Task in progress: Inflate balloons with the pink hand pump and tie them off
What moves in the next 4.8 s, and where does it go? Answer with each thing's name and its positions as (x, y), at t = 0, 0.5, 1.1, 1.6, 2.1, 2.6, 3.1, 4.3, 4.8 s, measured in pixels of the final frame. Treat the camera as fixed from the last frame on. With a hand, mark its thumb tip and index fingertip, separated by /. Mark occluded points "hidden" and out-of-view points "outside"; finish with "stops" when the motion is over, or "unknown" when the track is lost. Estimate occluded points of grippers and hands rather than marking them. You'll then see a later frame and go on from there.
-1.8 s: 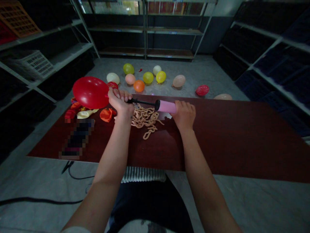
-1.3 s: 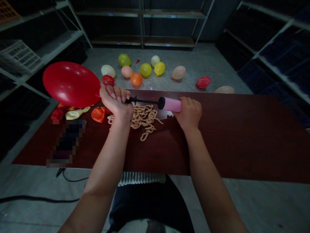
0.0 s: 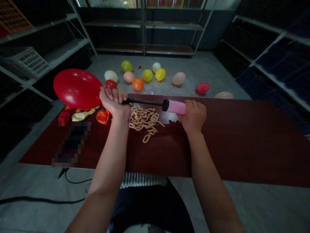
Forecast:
large red balloon: (78, 89) (99, 88) (89, 91) (68, 91) (97, 91) (91, 97) (84, 99) (84, 96) (84, 93)
pink hand pump: (168, 106) (157, 111) (161, 108) (163, 105) (157, 111) (159, 109) (165, 106) stops
left hand: (98, 82)/(110, 99) (123, 88)/(130, 104) (113, 87)/(120, 101) (93, 82)/(105, 99) (122, 87)/(130, 103) (117, 91)/(121, 101) (107, 90)/(113, 101) (110, 90)/(113, 100) (111, 88)/(120, 100)
right hand: (179, 110)/(183, 103) (164, 116)/(167, 110) (174, 112)/(175, 106) (177, 110)/(178, 103) (163, 116)/(166, 110) (170, 112)/(172, 106) (181, 110)/(182, 103) (180, 109)/(179, 103) (179, 111)/(179, 104)

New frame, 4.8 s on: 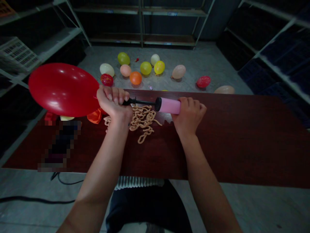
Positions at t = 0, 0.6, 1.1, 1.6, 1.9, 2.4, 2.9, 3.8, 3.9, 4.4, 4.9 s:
large red balloon: (64, 90) (83, 93) (68, 94) (64, 90) (79, 73) (71, 83) (59, 96) (77, 85) (80, 94) (70, 96) (69, 95)
pink hand pump: (163, 105) (152, 106) (167, 103) (161, 105) (153, 110) (154, 106) (164, 103) (152, 108) (152, 108) (163, 105) (161, 105)
left hand: (99, 82)/(111, 97) (115, 86)/(121, 100) (98, 84)/(104, 97) (98, 81)/(106, 99) (113, 80)/(122, 102) (112, 86)/(117, 100) (96, 84)/(100, 97) (112, 82)/(120, 100) (111, 81)/(119, 100) (107, 88)/(109, 98) (103, 83)/(110, 101)
right hand: (178, 109)/(178, 101) (163, 111)/(163, 104) (183, 107)/(184, 100) (176, 110)/(176, 104) (160, 115)/(163, 109) (164, 110)/(165, 104) (182, 107)/(183, 99) (161, 113)/(163, 107) (163, 111)/(163, 105) (179, 108)/(179, 101) (176, 109)/(177, 103)

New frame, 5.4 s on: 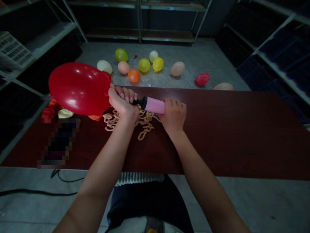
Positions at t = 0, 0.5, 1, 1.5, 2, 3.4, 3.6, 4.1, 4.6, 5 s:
large red balloon: (79, 89) (68, 92) (64, 94) (75, 85) (69, 92) (81, 89) (73, 90) (66, 94) (65, 92) (80, 87)
pink hand pump: (153, 105) (152, 101) (164, 101) (154, 106) (152, 102) (153, 104) (151, 102) (161, 100) (163, 101) (154, 104)
left hand: (112, 81)/(121, 98) (105, 83)/(113, 96) (101, 84)/(105, 95) (110, 78)/(120, 98) (108, 81)/(116, 96) (113, 83)/(119, 98) (108, 81)/(114, 96) (101, 82)/(108, 94) (100, 84)/(105, 95) (107, 81)/(121, 97)
right hand: (163, 109)/(164, 104) (164, 106)/(165, 99) (180, 104)/(179, 97) (164, 110)/(165, 104) (164, 106)/(163, 98) (165, 108)/(164, 100) (163, 107)/(162, 97) (180, 102)/(178, 94) (180, 103)/(179, 96) (165, 107)/(165, 100)

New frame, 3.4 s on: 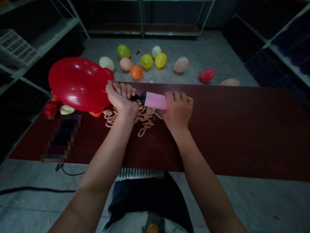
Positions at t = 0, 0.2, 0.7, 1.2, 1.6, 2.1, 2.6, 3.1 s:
large red balloon: (79, 84) (71, 85) (65, 89) (64, 88) (78, 82) (71, 89) (63, 89) (66, 88)
pink hand pump: (153, 100) (151, 98) (161, 96) (164, 97) (154, 100) (154, 97) (164, 95) (159, 99)
left hand: (112, 78)/(118, 93) (107, 76)/(114, 91) (100, 77)/(107, 90) (99, 80)/(105, 91) (106, 77)/(120, 92) (105, 75)/(115, 90) (103, 79)/(105, 90) (106, 80)/(111, 92)
right hand: (166, 104)/(165, 96) (164, 103)/(163, 93) (181, 98)/(180, 90) (181, 100)/(181, 92) (166, 103)/(166, 96) (169, 100)/(166, 92) (185, 98)/(183, 89) (173, 102)/(173, 95)

